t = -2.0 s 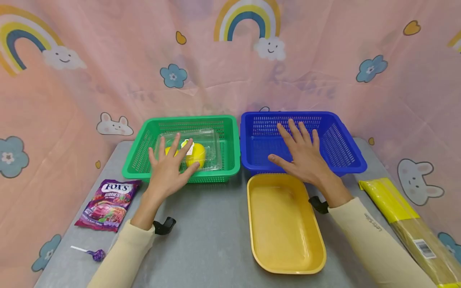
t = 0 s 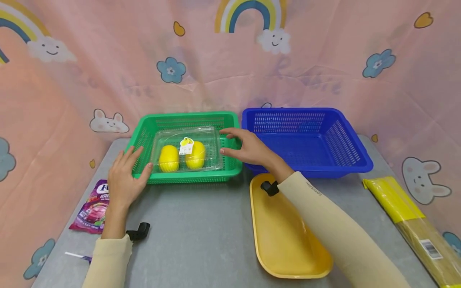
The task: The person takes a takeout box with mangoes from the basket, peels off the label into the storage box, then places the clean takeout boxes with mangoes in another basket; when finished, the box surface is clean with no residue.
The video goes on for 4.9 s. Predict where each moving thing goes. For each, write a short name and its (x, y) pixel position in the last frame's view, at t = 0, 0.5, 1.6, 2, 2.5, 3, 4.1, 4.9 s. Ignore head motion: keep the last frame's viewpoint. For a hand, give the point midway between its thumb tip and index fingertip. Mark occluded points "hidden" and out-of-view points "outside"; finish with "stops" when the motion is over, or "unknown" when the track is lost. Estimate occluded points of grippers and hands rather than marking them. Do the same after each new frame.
clear plastic takeout box with two mangoes: (187, 150) (187, 150) (185, 150) (183, 149) (187, 144) (191, 138) (196, 152) (191, 204)
white and yellow sticker label: (186, 146) (186, 146) (184, 146) (183, 146) (185, 141) (189, 133) (198, 149) (193, 199)
right hand: (226, 141) (217, 139) (211, 141) (211, 143) (214, 136) (219, 129) (237, 147) (239, 192)

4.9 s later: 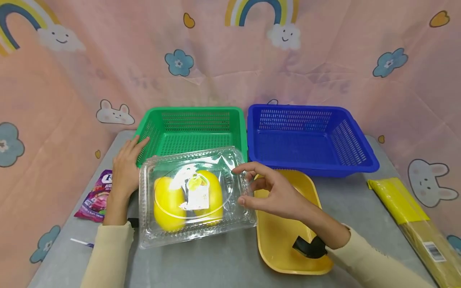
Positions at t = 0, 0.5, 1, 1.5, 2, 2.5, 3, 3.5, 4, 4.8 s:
clear plastic takeout box with two mangoes: (196, 197) (198, 217) (200, 212) (204, 215) stops
white and yellow sticker label: (198, 192) (198, 212) (197, 212) (203, 211) stops
left hand: (162, 147) (161, 148) (160, 147) (160, 147) (161, 148) (179, 153) (194, 171) (199, 192) (200, 198) (200, 198)
right hand: (244, 186) (240, 203) (235, 209) (241, 214) (244, 209) (248, 200) (251, 194) (248, 198) (242, 198) (211, 200)

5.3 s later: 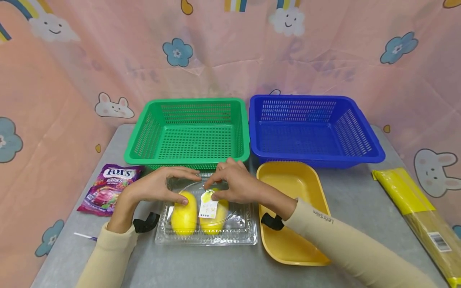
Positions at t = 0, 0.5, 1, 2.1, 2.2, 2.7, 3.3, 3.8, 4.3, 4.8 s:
white and yellow sticker label: (209, 205) (209, 205) (209, 206) (224, 193) (224, 192) (275, 200) (281, 208) stops
right hand: (215, 194) (214, 191) (215, 193) (227, 186) (230, 186) (279, 194) (289, 204) (287, 203) (284, 200) (283, 195)

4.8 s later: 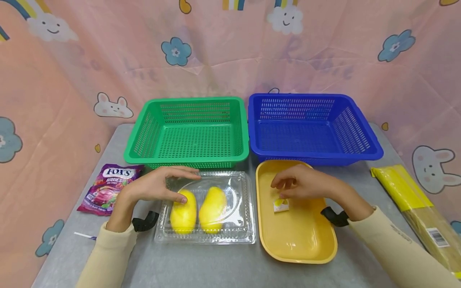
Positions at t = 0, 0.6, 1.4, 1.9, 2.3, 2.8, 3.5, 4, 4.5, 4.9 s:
clear plastic takeout box with two mangoes: (206, 207) (206, 206) (208, 204) (204, 207) (201, 215) (193, 224) (196, 217) (198, 199) (229, 155) (261, 129)
left hand: (201, 190) (192, 187) (191, 187) (189, 184) (188, 186) (185, 187) (180, 178) (179, 160) (202, 128) (229, 107)
right hand: (282, 192) (312, 169) (360, 143) stops

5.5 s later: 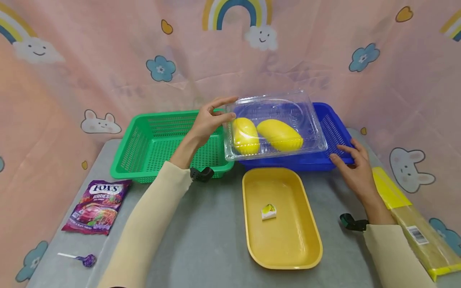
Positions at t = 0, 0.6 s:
left hand: (243, 108) (257, 107)

